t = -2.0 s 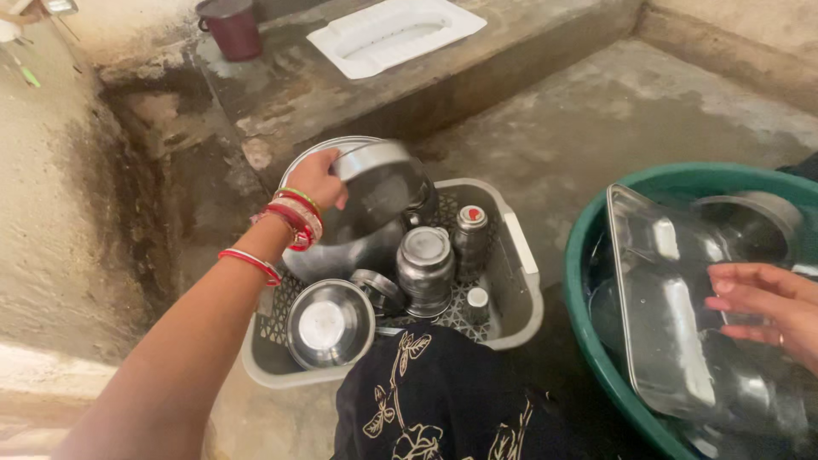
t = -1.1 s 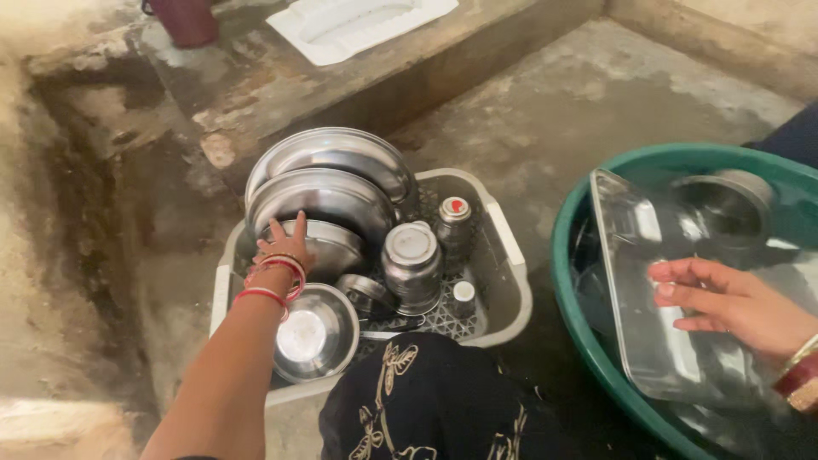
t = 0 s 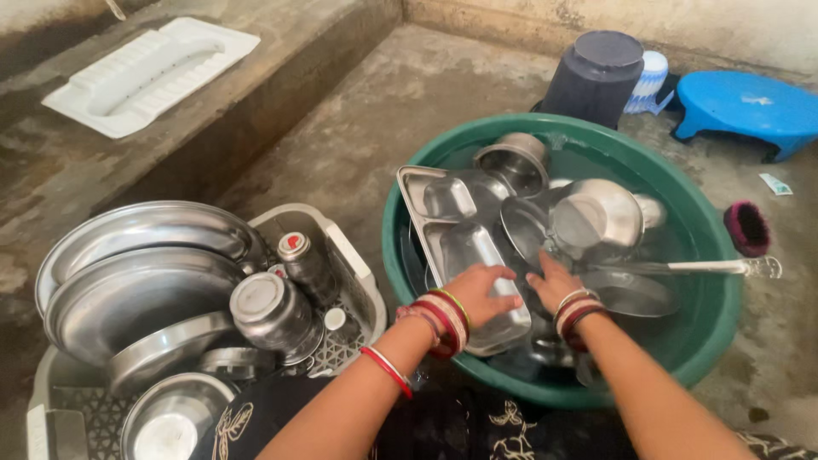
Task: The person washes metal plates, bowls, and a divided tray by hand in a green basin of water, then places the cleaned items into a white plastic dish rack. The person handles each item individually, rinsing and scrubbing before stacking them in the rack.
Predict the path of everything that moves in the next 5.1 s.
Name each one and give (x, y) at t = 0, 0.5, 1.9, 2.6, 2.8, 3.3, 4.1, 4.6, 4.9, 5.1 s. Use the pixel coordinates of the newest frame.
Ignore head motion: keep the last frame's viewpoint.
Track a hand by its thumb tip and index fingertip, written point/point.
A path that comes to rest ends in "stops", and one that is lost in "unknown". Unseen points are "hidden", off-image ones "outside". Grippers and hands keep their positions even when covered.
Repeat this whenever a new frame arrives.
small flat steel plate: (527, 234) (478, 257) (471, 230) (556, 232) (554, 215) (481, 230) (520, 236) (519, 234) (478, 214) (484, 241)
left hand: (520, 299)/(513, 273) (485, 300)/(491, 271) (440, 206)/(447, 204) (527, 227)/(542, 221) (507, 208)/(522, 202) (439, 218)/(436, 207) (459, 227)/(470, 224) (463, 220)/(477, 214) (423, 195)/(428, 201) (433, 204)/(434, 213)
right hand: (529, 273)/(540, 247) (506, 304)/(495, 289) (572, 246)/(555, 242) (618, 201)/(581, 209) (616, 217)/(576, 205) (577, 266)/(561, 261) (485, 237)/(490, 202) (481, 238)/(485, 204) (501, 273)/(490, 232) (527, 262)/(518, 232)

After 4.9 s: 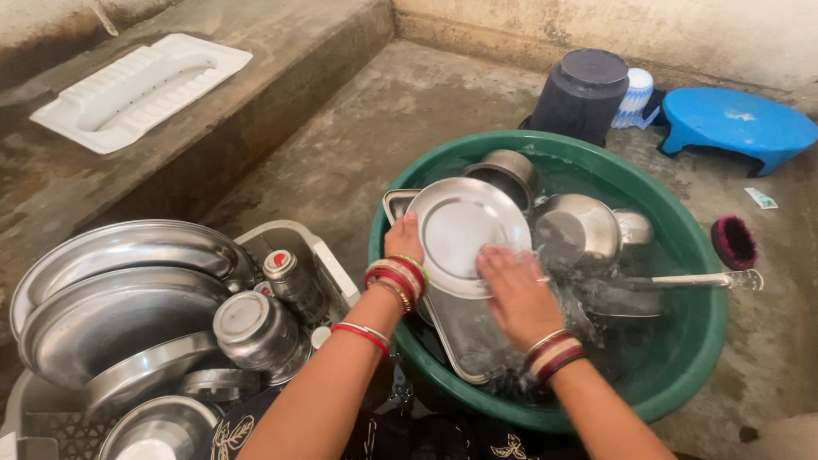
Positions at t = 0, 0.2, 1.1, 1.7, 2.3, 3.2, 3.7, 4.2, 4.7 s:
small flat steel plate: (468, 238) (475, 265) (473, 249) (533, 254) (485, 257) (438, 256) (256, 256) (80, 380) (131, 356)
left hand: (414, 217)/(419, 223) (423, 227)/(424, 235) (444, 234)/(451, 226) (502, 244)/(515, 234) (444, 243)/(445, 231) (438, 228)/(437, 213) (314, 218)/(300, 206) (111, 359)/(98, 353) (148, 341)/(126, 322)
right hand: (490, 299)/(478, 258) (516, 287)/(507, 258) (536, 236)/(514, 238) (586, 228)/(551, 235) (577, 285)/(561, 278) (481, 256)/(472, 257) (391, 233)/(395, 194) (373, 289)/(378, 259) (422, 286)/(427, 262)

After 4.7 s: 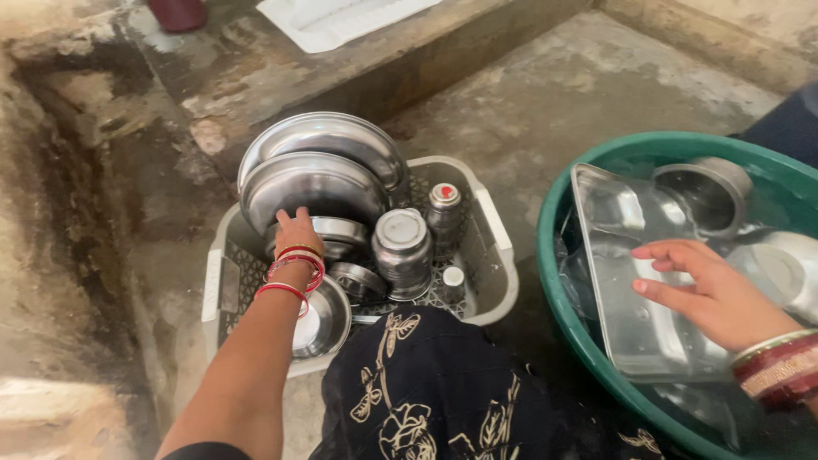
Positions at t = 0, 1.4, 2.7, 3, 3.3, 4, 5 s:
small flat steel plate: (325, 244) (330, 267) stops
small shallow steel bowl: hidden (729, 353) (648, 321) (683, 313) (709, 314) (685, 299) (685, 292)
left hand: (319, 236)/(307, 213) (668, 337)/(660, 308) (630, 327)/(634, 301) (693, 311)/(705, 298) (717, 332)/(729, 313) (661, 293)/(640, 262) (632, 272)/(635, 259)
right hand: (634, 284)/(637, 261) (720, 360)/(733, 357) (668, 345)/(656, 331) (701, 293)/(707, 259) (753, 264)/(731, 246) (755, 297)/(726, 282) (659, 340)/(674, 262)

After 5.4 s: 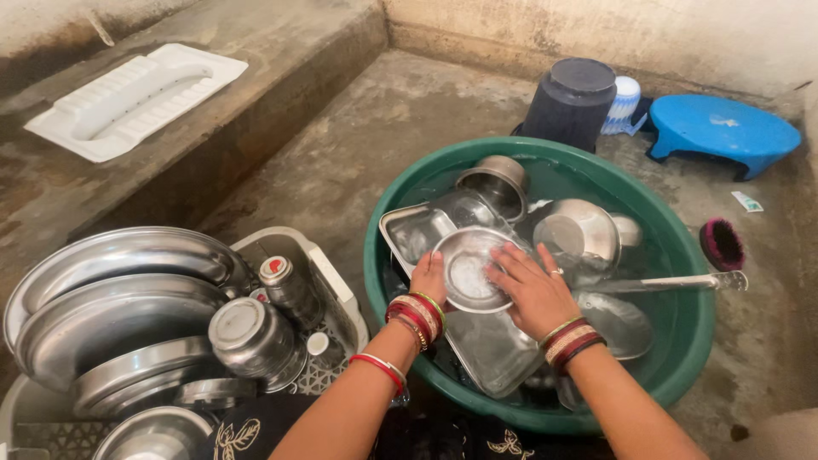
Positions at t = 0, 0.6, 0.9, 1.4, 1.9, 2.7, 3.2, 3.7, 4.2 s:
small shallow steel bowl: (479, 270) (479, 269) (463, 273) (504, 293) (525, 295) (489, 296) (487, 280) (496, 277) (500, 282)
left hand: (438, 255)/(447, 251) (449, 249)/(457, 257) (441, 255)/(449, 254) (504, 287)/(512, 273) (503, 311)/(519, 295) (460, 298)/(454, 271) (453, 279)/(449, 262) (460, 275)/(460, 260) (462, 275)/(462, 259)
right hand: (509, 305)/(487, 267) (525, 268)/(516, 268) (545, 278)/(527, 279) (509, 241)/(507, 233) (531, 265)/(520, 269) (513, 292)/(528, 277) (468, 319)/(468, 281) (482, 338)/(463, 272) (494, 327)/(475, 275)

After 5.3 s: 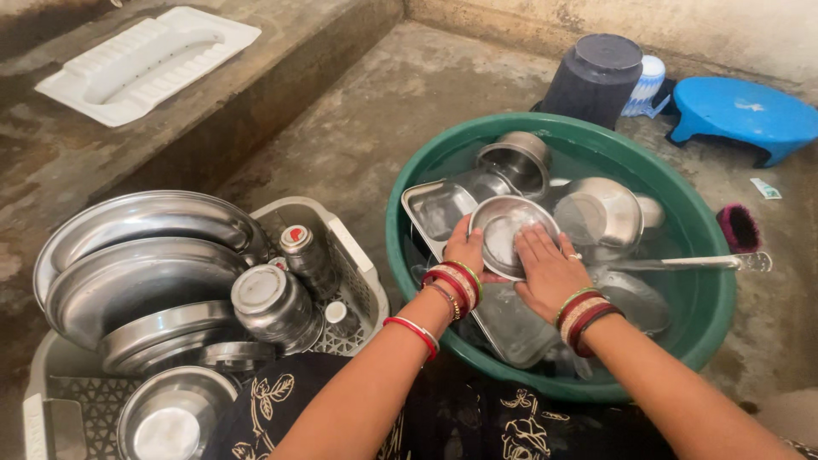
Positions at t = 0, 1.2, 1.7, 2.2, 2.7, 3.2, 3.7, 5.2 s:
small shallow steel bowl: (514, 236) (507, 257) (527, 234) (492, 235) (528, 245) (550, 267) (510, 216) (478, 188)
left hand: (478, 230)/(476, 214) (484, 223)/(488, 227) (472, 197)/(504, 216) (470, 214)/(477, 218) (507, 236)/(516, 226) (543, 268)/(555, 252) (501, 222)/(505, 209) (458, 183)/(460, 177)
right hand: (519, 286)/(522, 235) (556, 295)/(521, 249) (535, 261)/(537, 238) (564, 274)/(549, 272) (510, 234)/(497, 226) (585, 217)/(557, 226) (510, 234)/(529, 214) unknown

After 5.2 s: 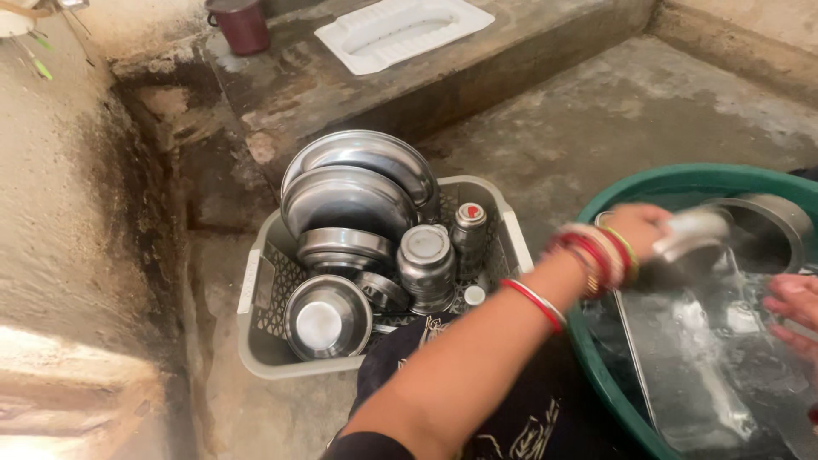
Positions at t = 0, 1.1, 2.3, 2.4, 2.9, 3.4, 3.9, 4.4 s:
small shallow steel bowl: (688, 243) (504, 263) (472, 288) (467, 290) (485, 284) (488, 280) (493, 262) (466, 280)
small round steel container: (381, 293) (393, 283) (434, 302) (443, 300) (460, 311) (465, 317) (477, 321) (467, 326)
left hand: (665, 229)/(669, 222) (412, 264)/(406, 258) (411, 316)/(413, 290) (421, 312)/(422, 287) (445, 307)/(444, 287) (443, 332)/(441, 330) (459, 300)/(462, 294) (447, 306)/(444, 295)

